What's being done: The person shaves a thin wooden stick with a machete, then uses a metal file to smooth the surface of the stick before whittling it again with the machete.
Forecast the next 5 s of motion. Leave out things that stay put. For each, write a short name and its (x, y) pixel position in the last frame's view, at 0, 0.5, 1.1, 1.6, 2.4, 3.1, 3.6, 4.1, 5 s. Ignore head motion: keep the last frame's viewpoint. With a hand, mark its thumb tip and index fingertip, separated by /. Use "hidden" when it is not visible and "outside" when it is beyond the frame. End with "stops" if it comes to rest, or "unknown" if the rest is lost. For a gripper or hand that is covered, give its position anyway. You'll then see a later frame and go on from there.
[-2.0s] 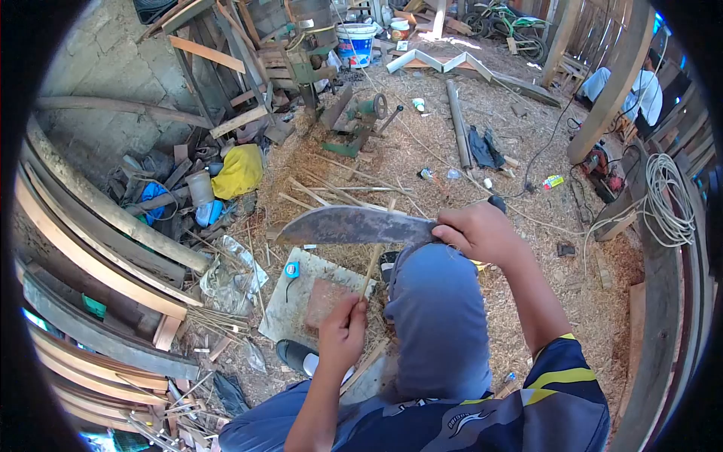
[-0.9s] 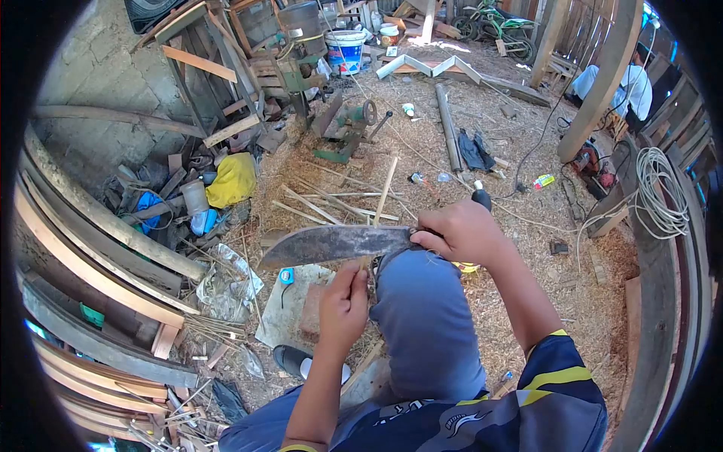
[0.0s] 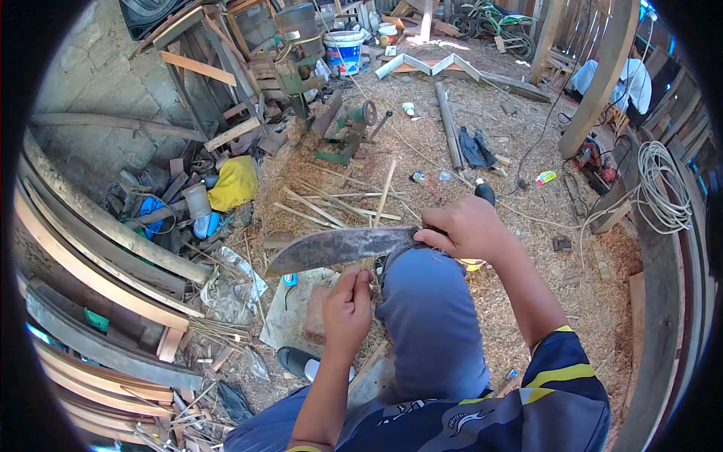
machete with black handle: (373, 242) (378, 227) (380, 226) (374, 236) (385, 227) (380, 238) (374, 236) (380, 227) (376, 227)
thin wooden stick: (377, 219) (368, 253) (366, 267) (388, 208) (373, 270) (386, 227) (385, 214) (370, 269) (369, 262)
left hand: (363, 276)/(369, 277) (357, 294)/(362, 299) (356, 314)/(358, 313) (376, 257)/(376, 260) (361, 315)/(363, 315) (370, 286)/(371, 285) (371, 266)/(371, 266) (356, 314)/(356, 313) (352, 305)/(358, 304)
right hand: (417, 238)/(438, 231) (429, 233)/(444, 231) (430, 232)/(447, 229) (418, 238)/(437, 233) (434, 231)/(450, 228) (422, 238)/(443, 231) (417, 239)/(436, 233) (427, 233)/(443, 230) (425, 234)/(443, 231)

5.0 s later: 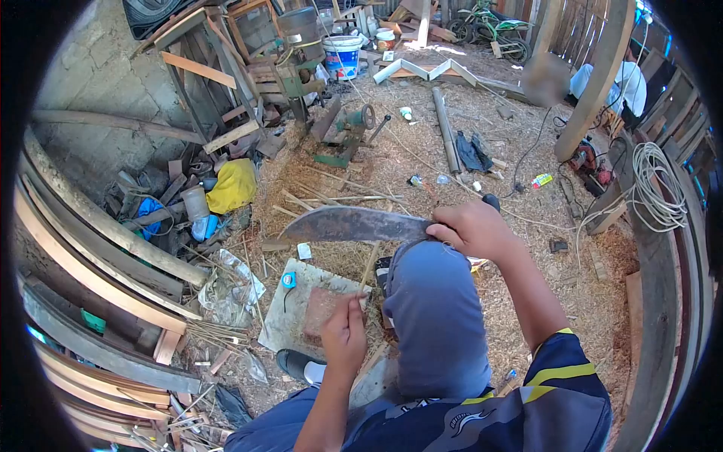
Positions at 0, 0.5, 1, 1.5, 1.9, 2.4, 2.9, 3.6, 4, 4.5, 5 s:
machete with black handle: (380, 225) (379, 231) (373, 235) (376, 228) (372, 234) (370, 236) (370, 246) (374, 235) (366, 242) (375, 234) (371, 245)
thin wooden stick: (372, 260) (375, 242) (384, 213) (372, 253) (375, 246) (385, 217) (377, 235) (351, 291) (370, 224) (361, 271) (376, 240)
left hand: (356, 303)/(362, 302) (358, 287)/(359, 288) (370, 259)/(370, 260) (358, 295)/(358, 294) (361, 288)/(359, 288) (366, 264)/(364, 262) (364, 288)/(362, 286) (342, 327)/(343, 331) (355, 278)/(355, 278) (354, 303)/(357, 304) (361, 293)/(367, 298)
right hand: (427, 232)/(444, 229) (423, 233)/(441, 230) (416, 237)/(434, 232) (423, 234)/(439, 230) (419, 237)/(438, 232) (414, 240)/(432, 232) (415, 243)/(434, 230) (418, 239)/(436, 232) (410, 243)/(429, 233) (421, 239)/(436, 233) (417, 242)/(438, 232)

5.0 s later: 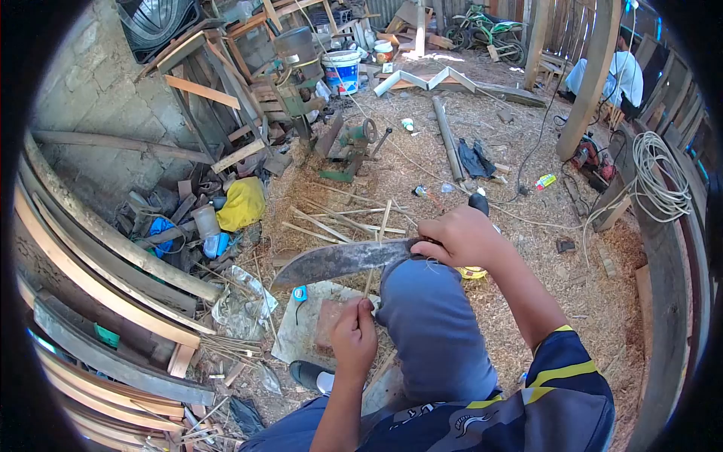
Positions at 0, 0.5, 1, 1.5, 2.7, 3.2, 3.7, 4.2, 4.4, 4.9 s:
machete with black handle: (371, 255) (372, 250) (376, 245) (371, 248) (367, 250) (348, 190) (232, 216) (253, 188) (273, 183) (235, 204)
thin wooden stick: (376, 251) (375, 262) (371, 284) (364, 273) (368, 272) (317, 298) (286, 303) (284, 301) (294, 292) (287, 307)
left hand: (363, 301)/(370, 306) (366, 304)/(370, 307) (361, 321)/(366, 322) (354, 315)/(355, 312) (357, 312)/(366, 321) (318, 336)/(331, 342) (300, 333)/(310, 336) (298, 339)/(298, 339) (301, 336)/(300, 336) (303, 334)/(315, 338)
right hand: (414, 251)/(434, 240) (413, 250)/(431, 242) (417, 247)/(434, 240) (413, 250)/(433, 243) (411, 250)/(429, 243) (386, 223)/(412, 225) (266, 264)/(273, 258) (270, 235)/(281, 233) (278, 225)/(293, 228) (260, 263)/(273, 254)

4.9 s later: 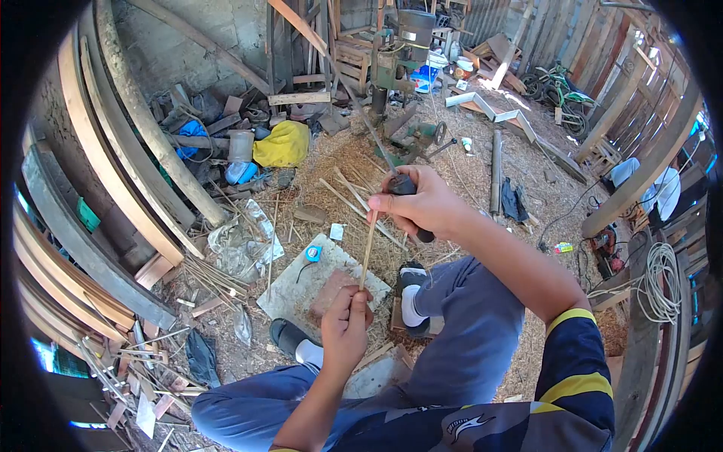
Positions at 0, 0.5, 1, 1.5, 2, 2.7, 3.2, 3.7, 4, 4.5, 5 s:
machete with black handle: (371, 129) (386, 115) (387, 122) (378, 120) (396, 144) (370, 143) (397, 134) (457, 119) (458, 146) (459, 220) (465, 240)
thin wooden stick: (366, 258) (373, 294) (382, 289) (378, 289) (305, 239) (300, 240) (359, 259) (377, 214) (403, 200) (475, 157) (487, 179)
left hand: (363, 293)/(370, 301) (360, 300)/(375, 320) (370, 293)/(386, 307) (370, 295)/(381, 306) (320, 253)/(314, 245) (311, 244)/(318, 234) (312, 279)/(329, 305) (353, 278)/(376, 283) (378, 263)/(396, 266) (446, 242)/(452, 247) (457, 251)/(459, 260)
right hand: (370, 200)/(381, 197) (388, 211)/(389, 201) (388, 210)/(392, 202) (385, 206)/(387, 199) (385, 189)/(393, 191) (380, 211)/(393, 203) (417, 203)/(428, 193) (451, 165)/(463, 163) (473, 203)/(490, 200) (494, 238)/(496, 238) (496, 244)/(503, 246)

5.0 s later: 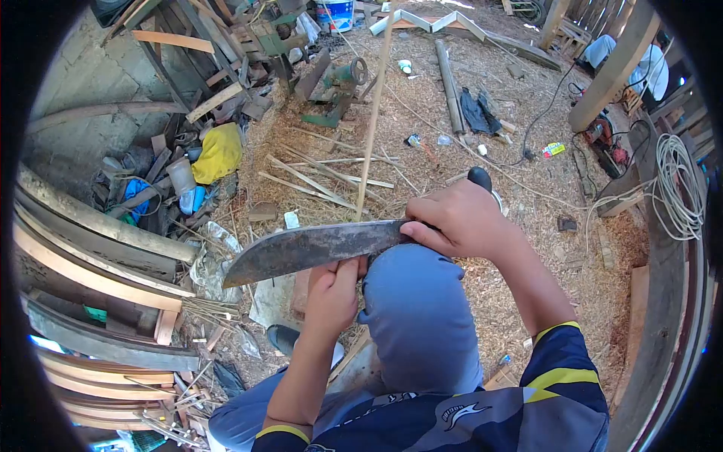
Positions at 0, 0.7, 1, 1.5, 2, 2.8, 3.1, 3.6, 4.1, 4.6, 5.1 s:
machete with black handle: (356, 240) (348, 244) (335, 250) (330, 247) (329, 240) (328, 242) (336, 240) (375, 172) (283, 283) (289, 309) (267, 321)
thin wooden stick: (372, 133) (382, 143) (378, 130) (366, 166) (357, 189) (354, 178) (366, 187) (316, 305) (269, 335) (253, 331) (241, 336)
left hand: (354, 254)/(362, 263) (346, 286)/(356, 282) (340, 271)/(351, 270) (328, 316)/(339, 322) (319, 335)/(328, 337) (326, 315)/(336, 320) (328, 329)/(335, 331) (300, 360)/(308, 360) (260, 361)/(262, 364) (234, 345)/(232, 345) (227, 345)/(227, 342)
right hand: (404, 232)/(424, 222) (401, 234)/(424, 226) (389, 239)/(416, 231) (390, 234)/(415, 229) (387, 233)/(410, 229) (384, 236)/(407, 227) (393, 235)/(418, 227) (429, 196)/(455, 202) (310, 318)/(335, 298) (312, 337)/(319, 321) (285, 351)/(292, 347)

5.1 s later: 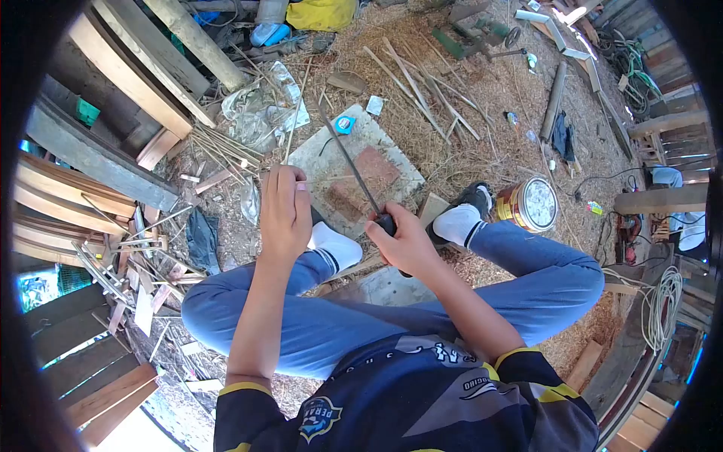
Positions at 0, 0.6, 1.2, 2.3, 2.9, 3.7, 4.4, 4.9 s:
machete with black handle: (361, 181) (367, 175) (355, 184) (339, 190) (339, 188) (347, 188) (344, 190) (362, 186)
thin wooden stick: (330, 181) (329, 170) (349, 179) (378, 183) (379, 185) (373, 186) (374, 187) (362, 185)
left hand: (300, 184)/(301, 180) (300, 180)/(307, 169) (320, 193)/(324, 183) (348, 206)/(350, 202) (349, 207)/(351, 203) (341, 204)/(340, 202) (344, 206)/(343, 202) (330, 194)/(327, 192)
right hand: (366, 225)/(372, 225) (374, 221)/(378, 221) (373, 216)/(372, 226) (372, 224)/(375, 232) (375, 224)/(379, 233) (375, 221)/(381, 229) (378, 223)/(380, 229) (385, 212)/(392, 223)

